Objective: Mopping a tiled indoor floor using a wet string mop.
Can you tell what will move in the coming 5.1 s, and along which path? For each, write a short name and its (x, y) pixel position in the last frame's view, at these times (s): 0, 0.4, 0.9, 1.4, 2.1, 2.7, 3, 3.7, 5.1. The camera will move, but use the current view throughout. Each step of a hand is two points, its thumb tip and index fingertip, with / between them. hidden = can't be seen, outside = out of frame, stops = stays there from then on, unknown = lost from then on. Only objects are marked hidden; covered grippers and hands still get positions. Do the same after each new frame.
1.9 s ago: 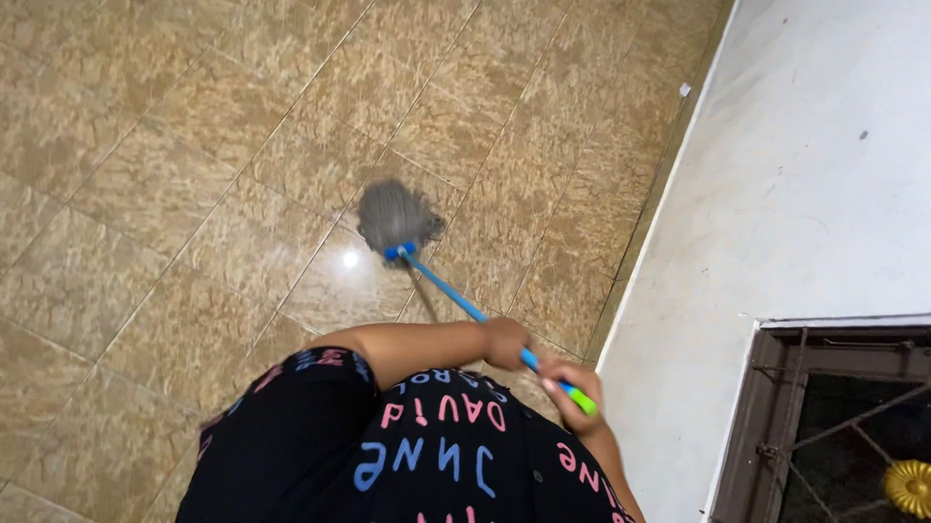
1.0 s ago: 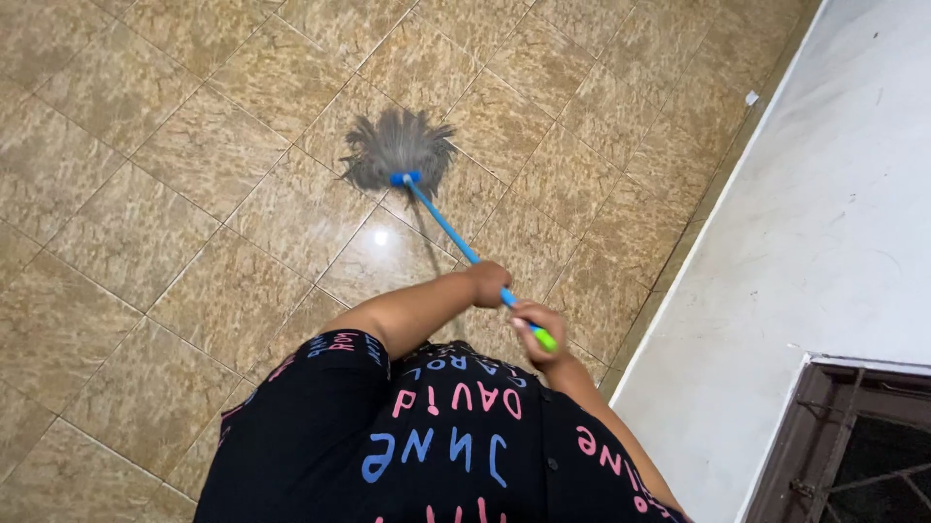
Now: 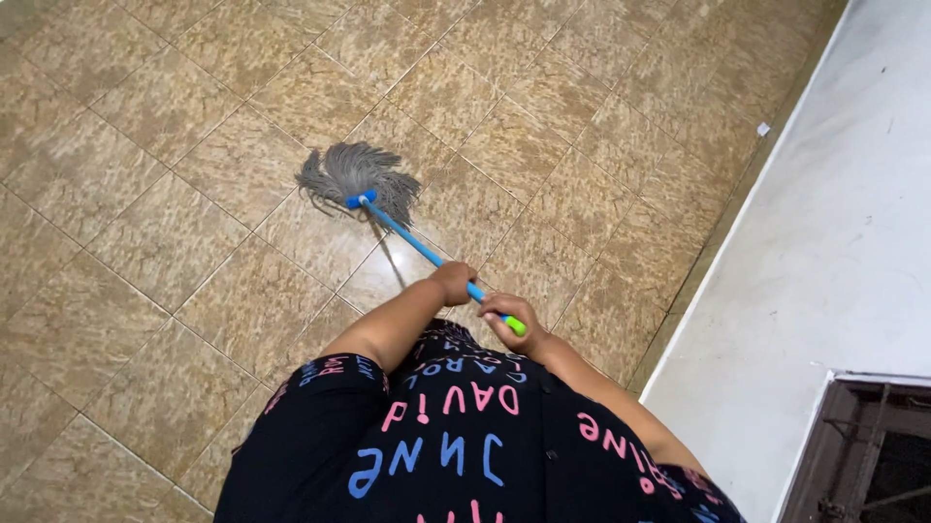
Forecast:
grey string mop with blue handle: (403, 232) (516, 309) (562, 292) (600, 424) (605, 370) (626, 413) (666, 371) (706, 476) (608, 340)
left hand: (469, 296)/(469, 291) (566, 390)/(566, 386) (544, 370)/(544, 365) outside/(608, 515) (568, 446)/(577, 424) (603, 501)/(599, 491) (599, 442)/(618, 423) outside (601, 428)/(594, 415)
right hand: (489, 316)/(483, 315) (596, 405)/(587, 404) (566, 403)/(564, 400) outside (612, 493)/(609, 487) outside (645, 489)/(644, 484) outside (634, 466)/(631, 463)

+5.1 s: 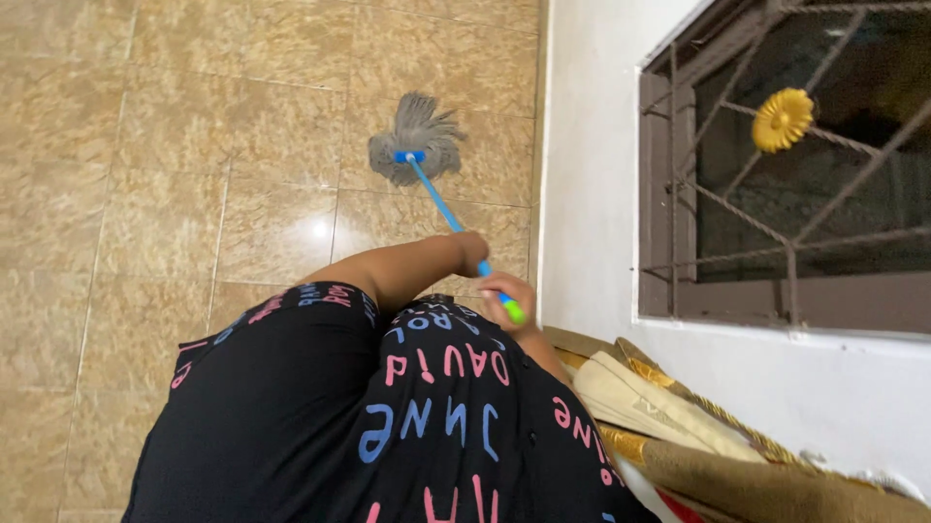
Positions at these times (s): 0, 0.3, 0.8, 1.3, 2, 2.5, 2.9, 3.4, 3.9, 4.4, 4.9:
grey string mop with blue handle: (433, 193) (394, 232) (309, 139) (316, 222) (236, 141) (306, 208) (261, 147) (295, 219) (198, 158) (271, 232) (121, 183)
left hand: (479, 274)/(471, 267) (480, 303)/(471, 299) (383, 221)/(382, 214) (421, 279)/(413, 275) (329, 223)/(324, 210) (410, 266)/(409, 260) (355, 219)/(349, 213) (422, 268)/(416, 264) (319, 221)/(308, 219) (402, 259)/(392, 257) (272, 234)/(268, 231)
right hand: (487, 289)/(483, 289) (487, 303)/(485, 299) (368, 227)/(366, 223) (414, 282)/(421, 286) (295, 222)/(298, 222) (394, 252)/(402, 260) (328, 220)/(333, 221) (419, 253)/(425, 260) (301, 222)/(303, 224) (397, 247)/(403, 249) (256, 230)/(249, 231)

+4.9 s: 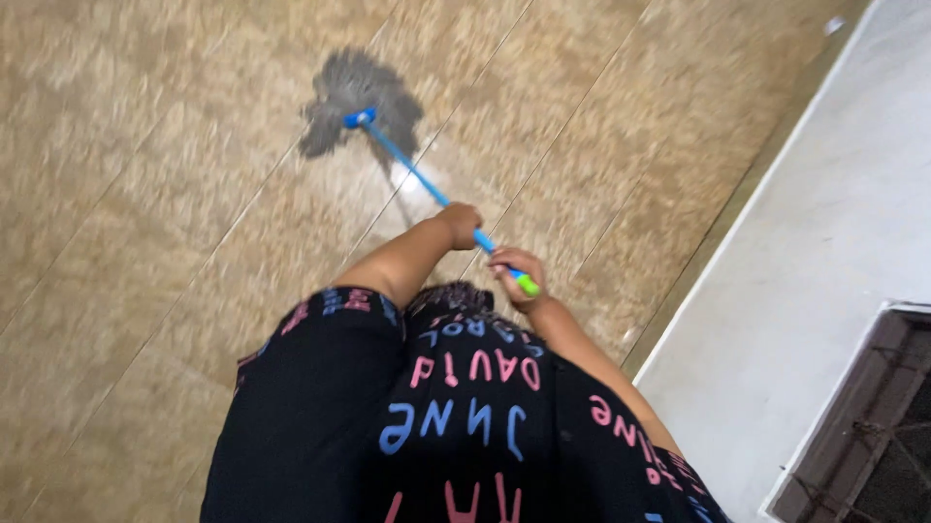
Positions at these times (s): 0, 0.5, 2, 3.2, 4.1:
grey string mop with blue handle: (402, 160) (446, 233) (611, 198) (581, 167) (630, 212)
left hand: (473, 244)/(470, 239) (539, 306)/(540, 303) (597, 297)/(614, 287) (567, 267)/(572, 257) (579, 299)/(586, 295)
right hand: (498, 267)/(493, 266) (587, 343)/(586, 338) (620, 308)/(626, 307) (567, 273)/(564, 267) (591, 311)/(588, 305)

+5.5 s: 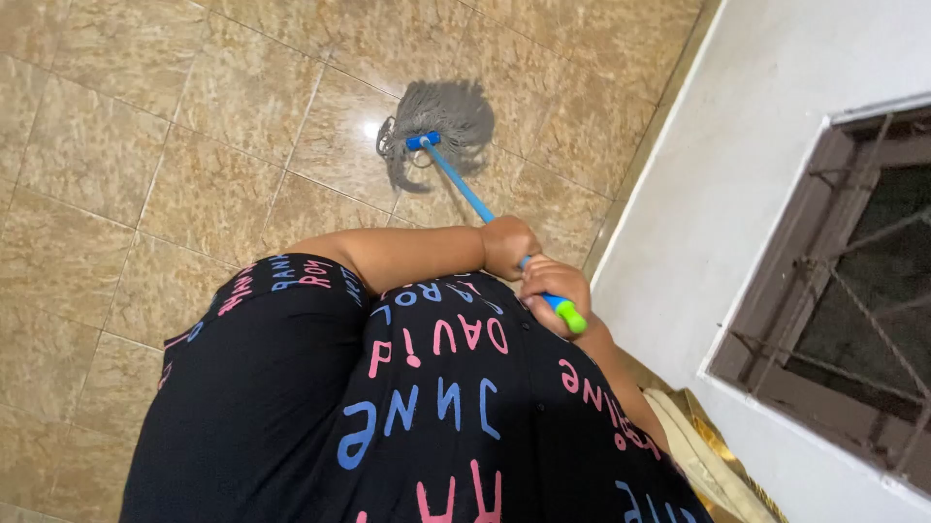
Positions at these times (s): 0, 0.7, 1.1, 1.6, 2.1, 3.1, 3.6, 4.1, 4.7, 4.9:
grey string mop with blue handle: (457, 180) (402, 117) (397, 138) (394, 60) (349, 56) (354, 49) (389, 18) (184, 134) (248, 38) (238, 60)
left hand: (527, 276)/(522, 264) (448, 222)/(451, 213) (459, 235)/(453, 225) (425, 165)/(422, 156) (415, 143)/(414, 137) (378, 119)/(375, 96) (266, 176)/(268, 155) (28, 220)/outside (146, 191)/(158, 166) (116, 236)/(120, 208)
right hand: (529, 295)/(527, 296) (412, 234)/(410, 233) (424, 244)/(422, 242) (392, 181)/(385, 177) (357, 165)/(344, 163) (312, 157)/(310, 156) (316, 135)/(333, 121) (102, 265)/(93, 247) (236, 132)/(234, 123) (226, 169)/(225, 166)

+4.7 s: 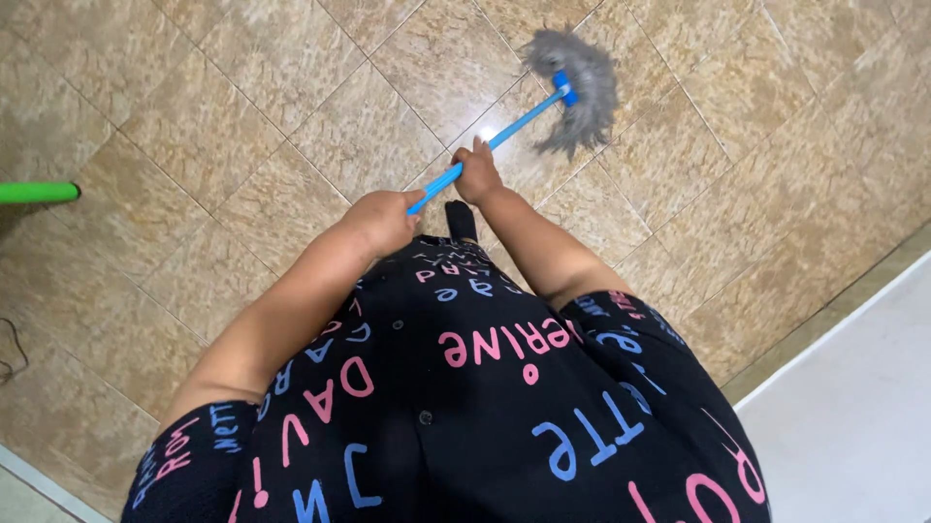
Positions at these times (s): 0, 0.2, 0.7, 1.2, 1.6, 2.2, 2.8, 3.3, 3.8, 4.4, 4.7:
grey string mop with blue handle: (525, 119) (508, 131) (403, 172) (511, 87) (447, 158) (554, 52) (427, 125) (530, 48) (422, 136) (531, 75) (499, 110)
left hand: (416, 217)/(425, 197) (379, 243)/(385, 219) (294, 323)/(289, 294) (417, 240)/(416, 205) (358, 322)/(347, 293) (472, 151)/(473, 140) (301, 260)/(305, 231) (440, 162)/(441, 142) (262, 267)/(272, 241) (430, 160)/(433, 145) (364, 228)/(375, 200)
right hand: (452, 169)/(455, 161) (429, 193)/(428, 191) (345, 254)/(350, 245) (450, 172)/(442, 167) (393, 251)/(385, 248) (509, 102)/(504, 89) (378, 195)/(369, 185) (491, 118)/(481, 92) (361, 229)/(338, 198) (476, 143)/(482, 101) (436, 189)/(435, 145)

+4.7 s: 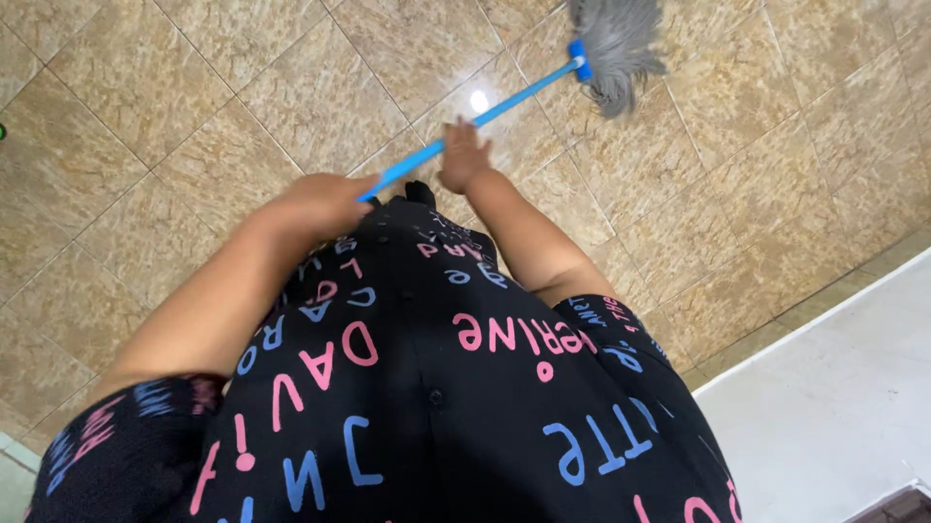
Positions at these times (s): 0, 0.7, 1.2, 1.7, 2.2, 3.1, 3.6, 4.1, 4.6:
grey string mop with blue handle: (525, 93) (548, 114) (532, 113) (498, 146) (657, 136) (758, 195) (650, 268) (673, 234) (659, 173)
left hand: (364, 214)/(378, 182) (413, 148)/(429, 134) (367, 206)/(374, 180) (389, 289)/(396, 254) (560, 275)/(563, 241) (657, 328)/(653, 306) (588, 474)/(575, 444) (635, 375)/(614, 365) (585, 338)/(580, 303)
right hand: (445, 170)/(449, 120) (472, 146)/(485, 106) (434, 178)/(461, 121) (451, 185)/(440, 172) (584, 173)/(582, 154) (660, 208)/(654, 196) (568, 301)/(560, 300) (602, 254)/(598, 232) (584, 245)/(575, 219)

